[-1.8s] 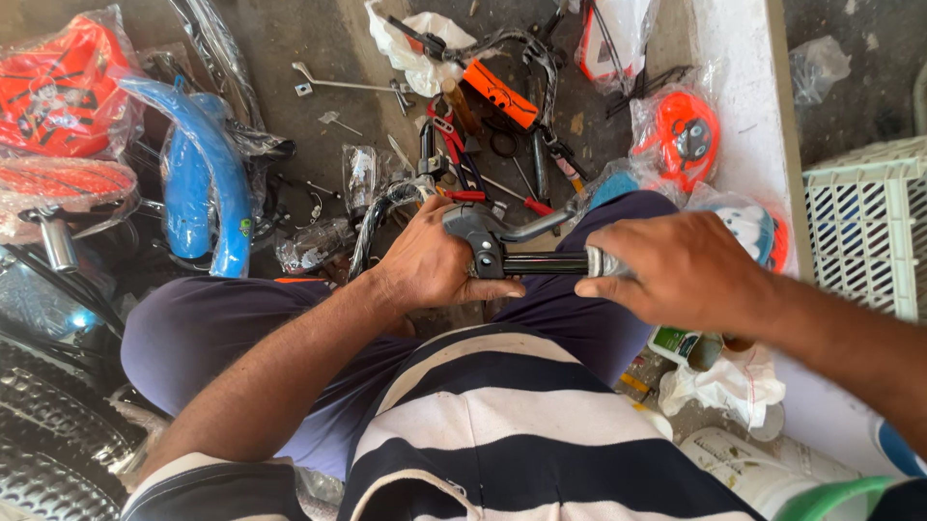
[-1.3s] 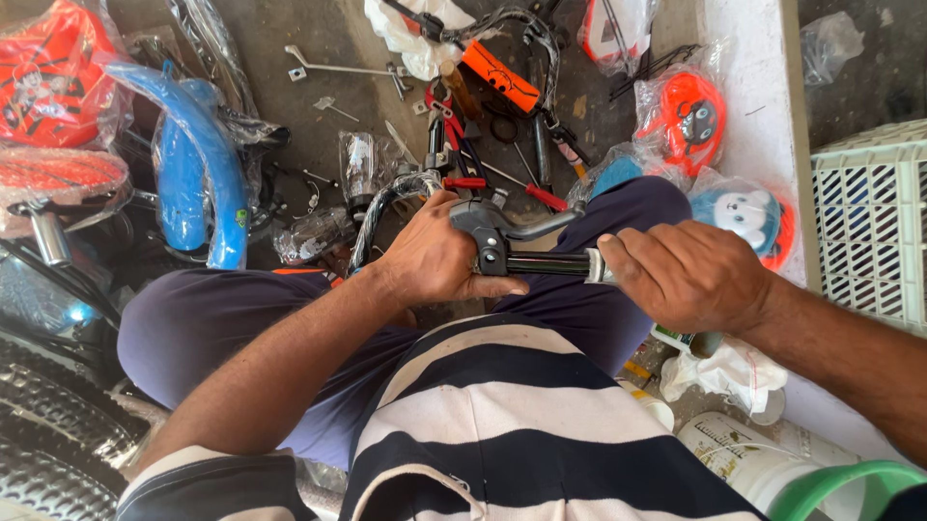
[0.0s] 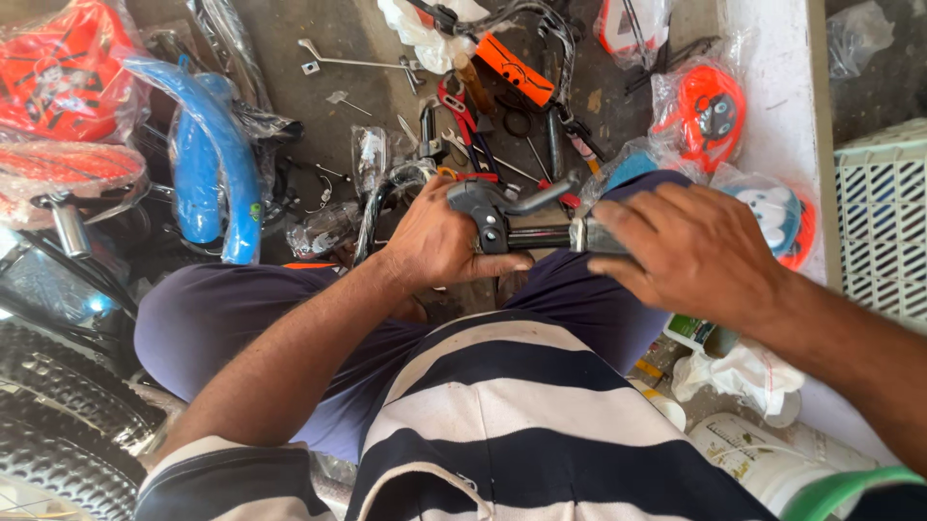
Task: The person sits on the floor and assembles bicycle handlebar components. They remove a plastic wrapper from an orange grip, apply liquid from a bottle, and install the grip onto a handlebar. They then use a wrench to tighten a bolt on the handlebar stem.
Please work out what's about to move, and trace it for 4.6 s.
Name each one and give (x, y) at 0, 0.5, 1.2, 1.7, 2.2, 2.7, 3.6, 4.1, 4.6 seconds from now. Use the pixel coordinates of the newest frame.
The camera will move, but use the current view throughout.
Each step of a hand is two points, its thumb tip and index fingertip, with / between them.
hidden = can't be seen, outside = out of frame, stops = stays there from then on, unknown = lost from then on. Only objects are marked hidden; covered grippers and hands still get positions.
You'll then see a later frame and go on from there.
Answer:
handlebar with blue pad and brake lever: (394, 181) (399, 181) (394, 184) (395, 177) (354, 195) (359, 200) stops
grey plastic-wrapped grip: (611, 236) (612, 257) (602, 253) (604, 250) (650, 227) (593, 229) (510, 216) (494, 207) (495, 202)
plastic bottle with green cap and label: hidden hidden hidden hidden hidden (698, 286) (698, 286) (685, 284) (776, 198)
left hand: (522, 278)/(501, 227) (532, 289)/(495, 240) (532, 289)/(506, 228) (523, 275)/(491, 241) (473, 213)/(435, 184) (473, 197)/(458, 163) (512, 220)/(531, 184) (505, 216)/(512, 180) (503, 210)/(510, 173)
right hand: (589, 274)/(601, 214) (582, 270)/(609, 248) (575, 274)/(606, 253) (576, 281)/(602, 250) (635, 260)/(632, 215) (572, 236)/(608, 190) (634, 290)/(676, 299) (646, 269)/(679, 273) (719, 205)/(746, 193)

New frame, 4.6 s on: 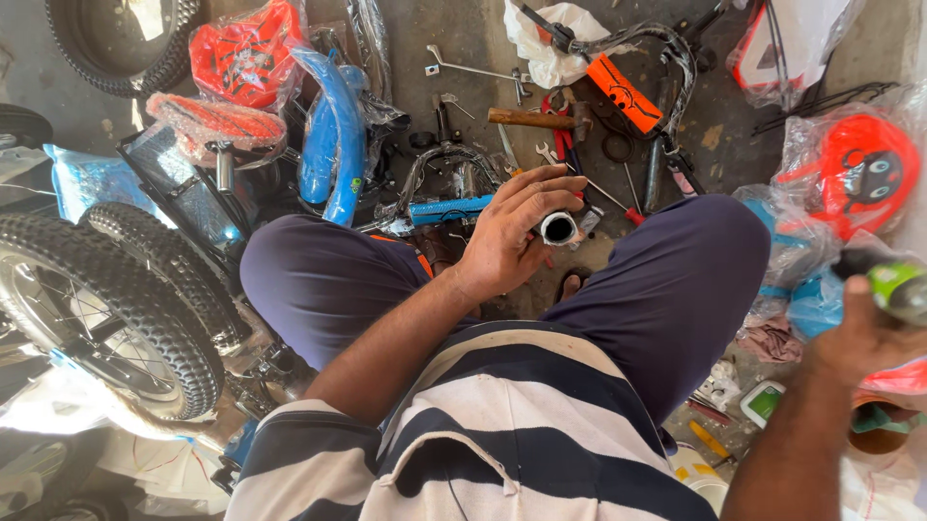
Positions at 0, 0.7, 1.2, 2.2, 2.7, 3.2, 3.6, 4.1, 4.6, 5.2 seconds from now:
grey plastic-wrapped grip: (559, 227) (556, 203) (552, 199) (531, 223) (531, 236) (551, 202) (574, 198) (478, 179) (506, 163) (593, 202)
plastic bottle with green cap and label: (886, 284) (759, 445) hidden (619, 497) (677, 398) (732, 293) outside (775, 383) (770, 411) (778, 409)
left hand: (567, 237)/(578, 201) (536, 195)/(577, 163) (543, 203)/(565, 160) (543, 223)/(557, 226) (544, 243)/(561, 238) (554, 213)/(570, 211) (593, 215)/(566, 196) (500, 201)/(454, 177) (518, 193)/(478, 161) (611, 224)/(590, 181)
right hand: (851, 290)/(893, 283) (731, 289)/(783, 229) (754, 260)/(719, 217) (729, 271)/(682, 225) (725, 273)/(671, 233) (697, 307)/(708, 214) (848, 346)/(922, 303) (744, 356)/(793, 393) (755, 387)/(776, 427) (732, 295)/(787, 265)

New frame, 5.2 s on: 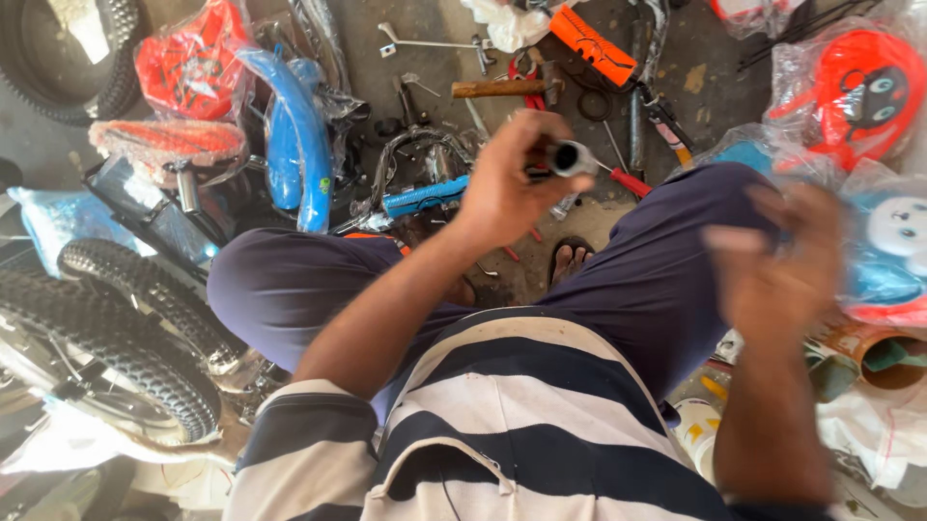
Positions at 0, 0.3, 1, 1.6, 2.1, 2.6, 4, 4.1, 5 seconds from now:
handlebar with blue pad and brake lever: (423, 192) (423, 192) (386, 158) (374, 191) (373, 192) (374, 199) (378, 211) (377, 212) (397, 213)
grey plastic-wrapped grip: (571, 159) (637, 132) (681, 172) (682, 214) (678, 226) (635, 223) (605, 243) (609, 242) (611, 236)
left hand: (591, 182)/(565, 137) (573, 161)/(528, 116) (531, 153)/(482, 128) (533, 224)/(480, 180) (538, 239)/(494, 184) (539, 245)/(496, 191) (518, 201)/(516, 189) (518, 203)/(517, 188) (531, 210)/(528, 189)
right hand: (719, 245)/(774, 211) (607, 149)/(629, 118) (664, 183)/(676, 153) (624, 226)/(655, 176) (629, 255)/(652, 198) (579, 246)/(617, 200) (585, 269)/(620, 227) (607, 257)/(630, 224) (604, 231)/(613, 227)

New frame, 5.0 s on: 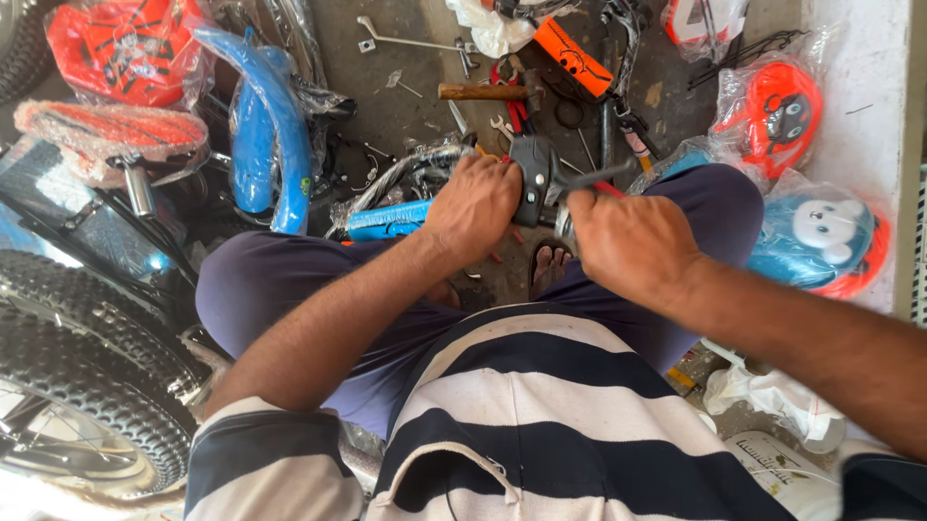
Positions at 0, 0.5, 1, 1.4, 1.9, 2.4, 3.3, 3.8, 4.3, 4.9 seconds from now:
handlebar with blue pad and brake lever: (394, 213) (394, 209) (394, 208) (395, 188) (398, 209) (420, 181) (487, 248) (479, 225) (442, 248) (455, 255)
grey plastic-wrapped grip: (594, 224) (592, 211) (578, 199) (595, 213) (593, 234) (599, 165) (638, 109) outside (535, 9) (605, 35)
left hand: (513, 207)/(511, 186) (508, 187)/(506, 178) (512, 203)/(510, 169) (517, 219)/(520, 175) (506, 228)/(513, 205) (506, 192)/(501, 171) (562, 169)/(536, 161) (581, 155)/(575, 118) (533, 188)/(461, 60) (560, 160)/(528, 74)
right hand: (588, 221)/(595, 217) (565, 242)/(585, 229) (568, 190)/(576, 179) (561, 225)/(583, 188) (558, 245)/(571, 214) (634, 183)/(644, 125) (678, 131)/(690, 63) (502, 172)/(512, 109) (458, 125)/(470, 114) (460, 139)/(474, 88)

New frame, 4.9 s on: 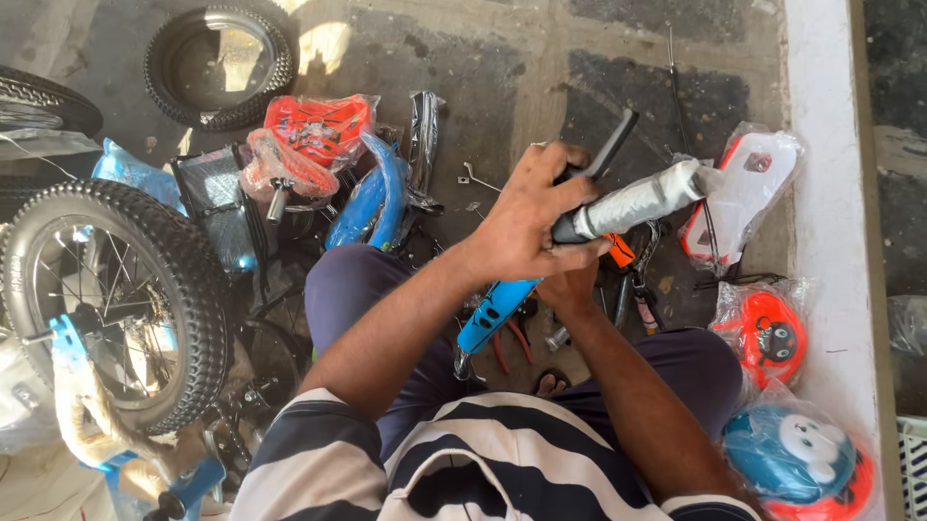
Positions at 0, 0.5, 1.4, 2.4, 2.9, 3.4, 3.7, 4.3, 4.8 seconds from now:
handlebar with blue pad and brake lever: (497, 307) (520, 324) (548, 361) (528, 368) (541, 349) (537, 351) (535, 307) (530, 292) (530, 301)
grey plastic-wrapped grip: (642, 201) (710, 253) (765, 374) (745, 385) (736, 314) (718, 318) (696, 225) (689, 183) (696, 203)
left hand: (599, 251)/(597, 193) (621, 287)/(618, 264) (662, 381)/(658, 347) (653, 388)/(644, 347) (637, 336)/(625, 308) (626, 333)/(623, 307) (611, 263)/(603, 246) (609, 231)/(598, 222) (614, 251)/(607, 231)
right hand: (525, 239)/(546, 212) (582, 276)/(591, 257) (742, 394)/(771, 345) (713, 408)/(733, 355) (794, 333)/(782, 289) (771, 334)/(767, 302) (726, 294)/(742, 255) (712, 211)/(760, 171) (747, 186)/(743, 168)

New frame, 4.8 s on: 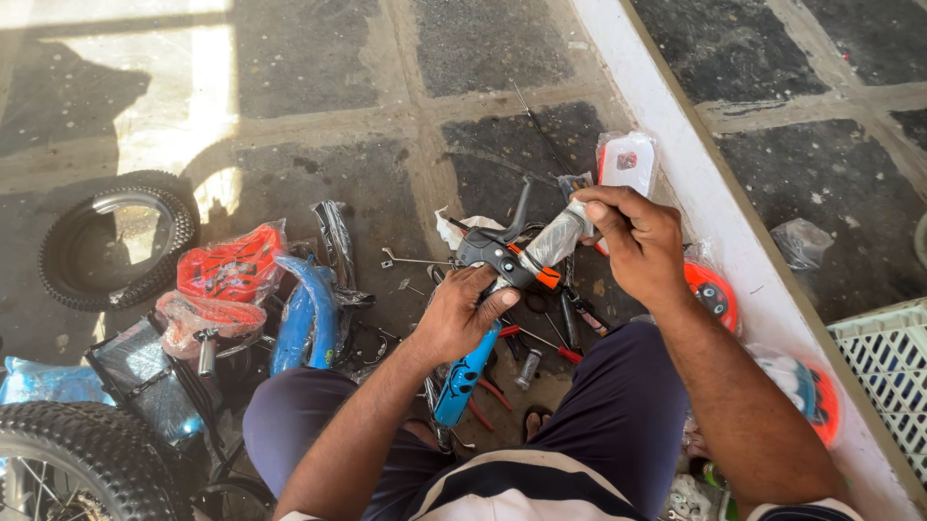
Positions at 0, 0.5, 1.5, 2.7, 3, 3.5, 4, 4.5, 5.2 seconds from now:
handlebar with blue pad and brake lever: (468, 369) (458, 340) (419, 292) (443, 264) (439, 261) (459, 272) (447, 280) (446, 282) (438, 288)
grey plastic-wrapped grip: (561, 233) (527, 190) (414, 257) hidden hidden hidden hidden hidden hidden
dark grey brake lever: hidden hidden hidden (502, 402) (510, 412) (505, 364) (516, 337) (570, 334) (549, 287)
left hand: (517, 296)/(509, 279) (483, 256)/(472, 247) (475, 331)/(476, 323) (457, 267)/(445, 243) (473, 271)/(451, 251) (495, 290)/(472, 266) (491, 291)/(476, 266) (488, 297)/(470, 279) (483, 296)/(475, 296)
right hand: (589, 207)/(580, 194) (591, 234)/(585, 212) (499, 339)/(484, 362) (483, 395)/(492, 382) (497, 413)/(506, 391) (521, 374)/(519, 355) (547, 346)/(543, 343) (565, 326)/(551, 327) (551, 269)/(537, 291)

